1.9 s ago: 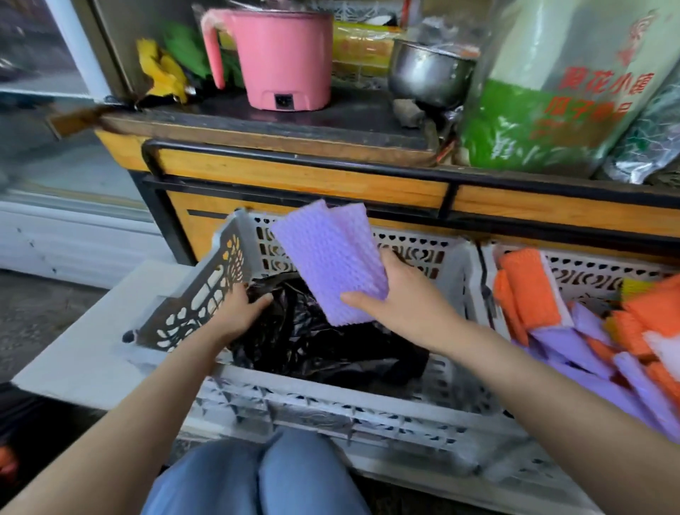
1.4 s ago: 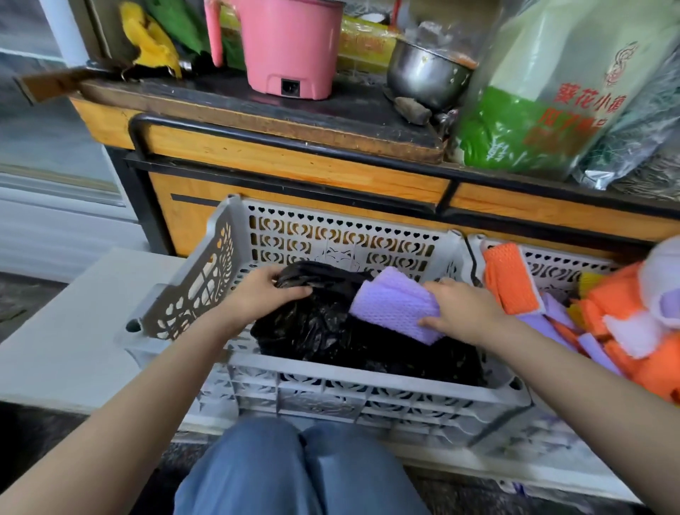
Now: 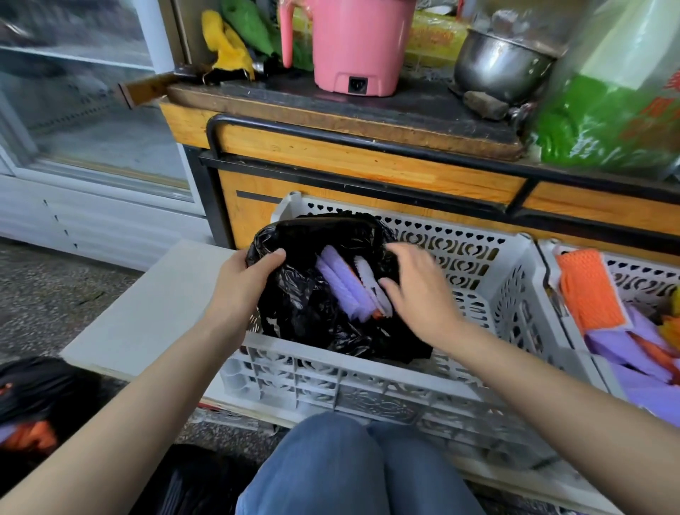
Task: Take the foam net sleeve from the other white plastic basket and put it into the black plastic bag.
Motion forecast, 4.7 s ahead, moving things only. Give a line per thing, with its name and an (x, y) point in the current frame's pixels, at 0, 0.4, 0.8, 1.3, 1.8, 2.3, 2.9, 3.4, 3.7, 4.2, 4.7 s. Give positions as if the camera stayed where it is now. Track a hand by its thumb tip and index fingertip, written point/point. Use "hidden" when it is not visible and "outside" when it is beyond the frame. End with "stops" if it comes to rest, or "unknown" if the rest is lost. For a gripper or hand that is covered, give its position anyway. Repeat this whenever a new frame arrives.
black plastic bag: (324, 292) (344, 292) (381, 276) (446, 292) (428, 295) (369, 305) stops
orange and white foam sleeve: (592, 290) (592, 290) (592, 290) (592, 290) (592, 290) (592, 290) (600, 287) outside outside (639, 264) (639, 276)
left hand: (282, 251)/(285, 256) (323, 318)/(315, 314) (316, 248)/(297, 258) (417, 303)/(384, 234) (373, 281)/(360, 231) (676, 296)/(658, 273) (609, 324)/(629, 280) outside outside outside/(657, 249) outside/(653, 269)
right hand: (386, 275)/(403, 235) (417, 263)/(417, 279) (559, 213)/(550, 233) (613, 254)/(604, 250) (612, 262)/(600, 254) outside outside outside outside outside outside

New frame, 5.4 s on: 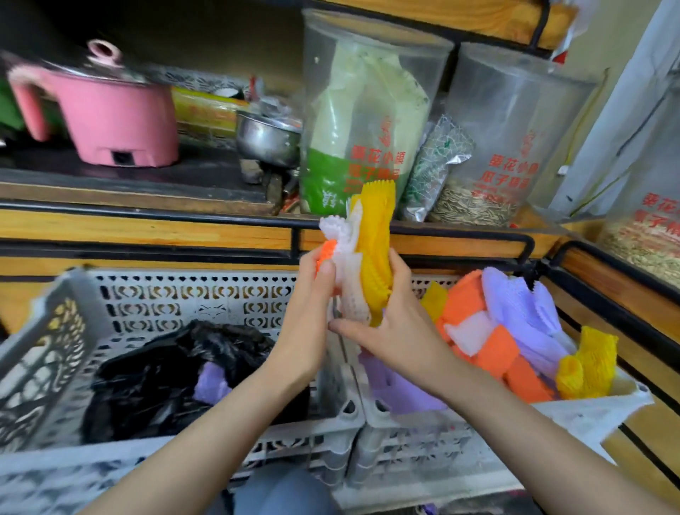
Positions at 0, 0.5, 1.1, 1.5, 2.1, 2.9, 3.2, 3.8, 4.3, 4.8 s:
black plastic bag: (175, 382) (175, 382) (175, 382) (222, 389) (187, 372) (167, 352) (155, 376) (166, 363) (191, 368) (182, 384)
orange and white foam sleeve: (327, 257) (123, 256) (198, 308) (213, 312) (208, 371) (176, 400) (187, 363) (128, 404) (113, 403) (113, 403)
wide white foam sleeve: (350, 265) (147, 231) (208, 283) (224, 285) (220, 337) (163, 382) (191, 331) (133, 383) (129, 390) (129, 390)
yellow foam sleeve: (375, 246) (166, 192) (222, 258) (234, 257) (248, 319) (175, 355) (216, 322) (146, 365) (158, 391) (158, 391)
left hand: (332, 258)/(341, 248) (87, 233)/(133, 229) (95, 336)/(88, 317) (157, 359)/(155, 375) (130, 335)/(112, 334) (57, 319)/(60, 324) (83, 348)/(84, 343) (21, 366)/(29, 329) (74, 349)/(70, 321) (342, 306)/(337, 287)
right hand: (316, 321)/(377, 240) (115, 281)/(179, 225) (207, 313)/(227, 270) (224, 312)/(243, 271) (226, 351)/(232, 313) (188, 396)/(169, 352) (192, 344)/(220, 301) (129, 398)/(147, 359) (196, 339)/(192, 334) (432, 322)/(461, 296)

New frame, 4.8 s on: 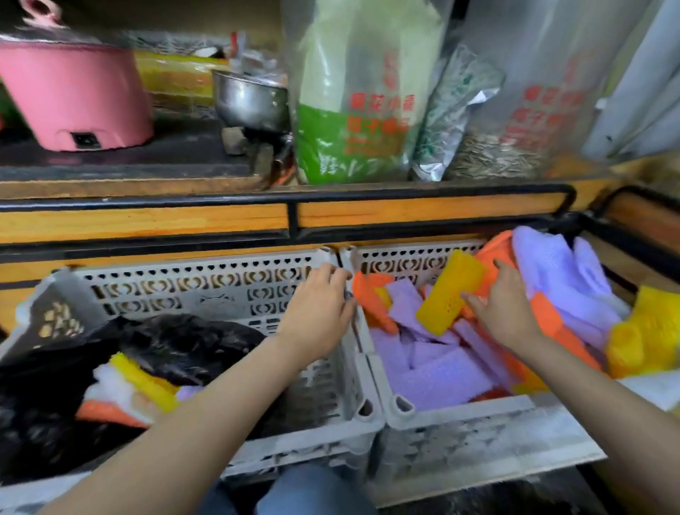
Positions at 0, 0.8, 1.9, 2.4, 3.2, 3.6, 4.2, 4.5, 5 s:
black plastic bag: (117, 382) (117, 382) (117, 382) (117, 382) (117, 382) (117, 382) (117, 382) (117, 382) (171, 390)
orange foam sleeve: (373, 301) (403, 290) (393, 291) (395, 294) (391, 293) (371, 280) hidden hidden hidden
yellow foam sleeve: (450, 291) (423, 296) (427, 326) (417, 331) (412, 330) (386, 298) (81, 284) outside (141, 319)
orange foam sleeve: (530, 334) (530, 334) (504, 301) (437, 309) (433, 307) (401, 281) (130, 261) (1, 370) (143, 328)
orange foam sleeve with white backing: hidden (582, 349) (582, 349) (582, 349) (480, 300) (419, 276) (129, 177) outside (142, 289)
left hand: (359, 290)/(351, 268) (420, 275)/(415, 266) (418, 302)/(406, 299) (434, 309)/(412, 291) (428, 305)/(408, 290) (377, 288)/(374, 259) (44, 343)/(52, 302) outside (4, 380)/(27, 374)
right hand: (464, 299)/(497, 267) (417, 292)/(422, 275) (500, 327)/(510, 285) (479, 342)/(481, 294) (469, 301)/(487, 291) (371, 335)/(401, 279) (98, 276)/(150, 215) outside/(24, 299) (158, 335)/(161, 286)

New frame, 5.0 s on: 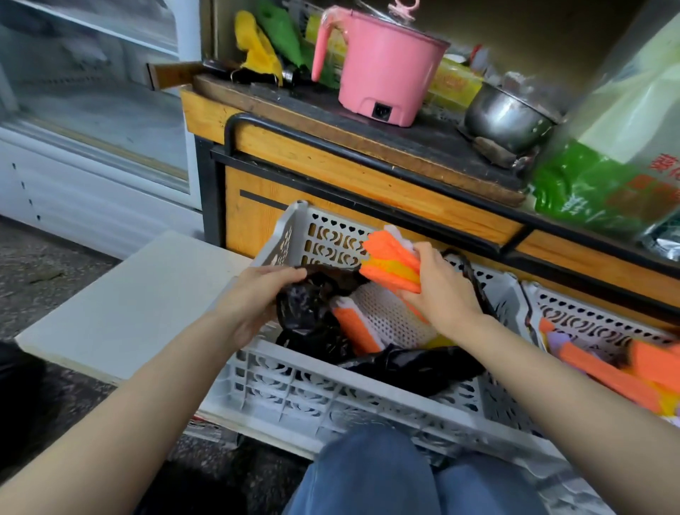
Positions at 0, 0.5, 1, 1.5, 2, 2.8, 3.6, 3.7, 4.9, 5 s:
yellow foam sleeve: (389, 272) (360, 298) (338, 292) (330, 317) stops
orange foam sleeve: (387, 279) (365, 318) (341, 313) (344, 335) stops
orange foam sleeve with white backing: (389, 247) (344, 281) (352, 285) (345, 305) stops
orange foam sleeve: (608, 375) (608, 375) (608, 375) (608, 375) (608, 375) (611, 379) (637, 320) (628, 323) (583, 290) (601, 290)
purple foam sleeve: hidden hidden hidden outside outside (661, 441) outside (677, 364) (646, 326) (666, 326)
pair of purple foam sleeves: hidden hidden hidden hidden (611, 448) (611, 448) (611, 448) (611, 448) outside outside
left hand: (307, 277)/(308, 278) (293, 252)/(290, 253) (299, 242)/(309, 247) (311, 264)/(308, 253) (562, 326)/(563, 312) (581, 388)/(597, 354) (665, 357)/(636, 337) (674, 369)/(633, 336) (620, 329)/(587, 312) (659, 332)/(602, 308)
right hand: (393, 290)/(410, 251) (367, 320)/(365, 265) (341, 315)/(356, 285) (397, 326)/(385, 307) (634, 399)/(641, 372) (674, 442)/(660, 427) outside (669, 367)/outside outside outside

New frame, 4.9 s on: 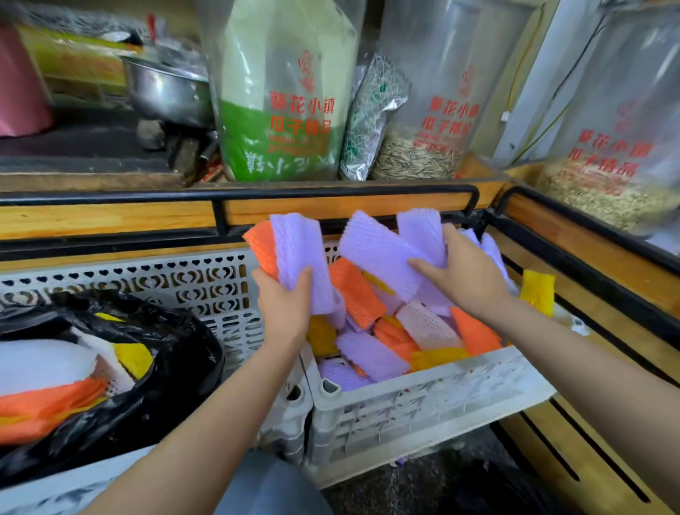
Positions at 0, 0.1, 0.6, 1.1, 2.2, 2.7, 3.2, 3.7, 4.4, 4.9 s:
black plastic bag: (122, 388) (122, 388) (122, 388) (122, 388) (80, 386) (116, 375) (172, 357) stops
orange foam sleeve: (262, 246) (263, 242) (122, 240) outside (100, 324) (180, 368) (119, 369) stops
purple foam sleeve: (302, 260) (303, 256) (167, 266) outside (54, 367) (168, 357) hidden hidden hidden hidden
pair of purple foam sleeves: (395, 253) (377, 244) (225, 272) outside (101, 371) hidden hidden hidden hidden (117, 393)
orange foam sleeve: (357, 292) (357, 292) (357, 292) (357, 292) (357, 292) (357, 292) (357, 292) (360, 294) (345, 267) (332, 274)
purple foam sleeve: hidden hidden hidden hidden hidden hidden (385, 298) (385, 298) (371, 248) (363, 262)
yellow foam sleeve: hidden hidden hidden hidden hidden (381, 277) (381, 277) (381, 277) (391, 243) (387, 260)
left hand: (308, 266)/(283, 263) (316, 259)/(289, 255) (215, 273)/(197, 242) outside (83, 386)/(76, 314) (166, 400)/(171, 376) (304, 264)/(308, 249) (352, 291)/(364, 256) (333, 266)/(328, 264) (328, 267)/(326, 263)
right hand: (411, 255)/(437, 242) (380, 258)/(401, 244) (225, 271)/(243, 273) outside (130, 257)/(150, 266) (207, 259)/(209, 258) (395, 312)/(397, 281) (383, 305)/(387, 272) (386, 261)/(396, 254) (374, 283)/(387, 267)

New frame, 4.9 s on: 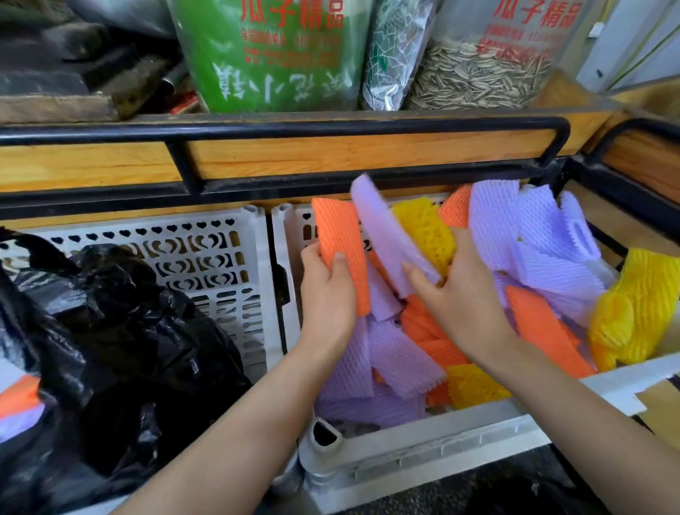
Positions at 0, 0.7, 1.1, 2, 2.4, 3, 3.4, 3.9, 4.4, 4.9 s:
orange foam sleeve: (342, 253) (326, 240) (328, 228) (318, 236) (329, 239) (345, 241) (341, 240) (309, 235) outside hidden
purple foam sleeve: (390, 236) (358, 259) (341, 228) (334, 232) (345, 235) (358, 241) (356, 240) (326, 235) outside outside
yellow foam sleeve: (426, 234) (422, 235) (377, 257) (367, 258) (367, 261) (388, 231) (383, 228) (354, 219) outside outside
orange foam sleeve: (445, 224) (445, 224) (445, 224) (421, 273) (406, 298) (394, 295) (398, 290) (376, 281) (50, 216) outside
white foam sleeve: (471, 329) (471, 329) (471, 329) (471, 329) (471, 329) (471, 329) (471, 328) (459, 264) hidden hidden
left hand: (338, 242)/(337, 235) (349, 244)/(348, 242) (373, 254)/(354, 241) (361, 252)/(337, 243) (375, 259)/(350, 245) (391, 267)/(369, 246) (391, 265)/(366, 246) (367, 257)/(334, 241) outside outside
right hand: (404, 266)/(425, 243) (437, 226)/(425, 216) (397, 265)/(412, 246) (422, 282)/(434, 246) (415, 244)/(426, 244) (454, 263)/(455, 257) (462, 316)/(465, 300) (455, 218)/(471, 205) outside/(46, 74) outside

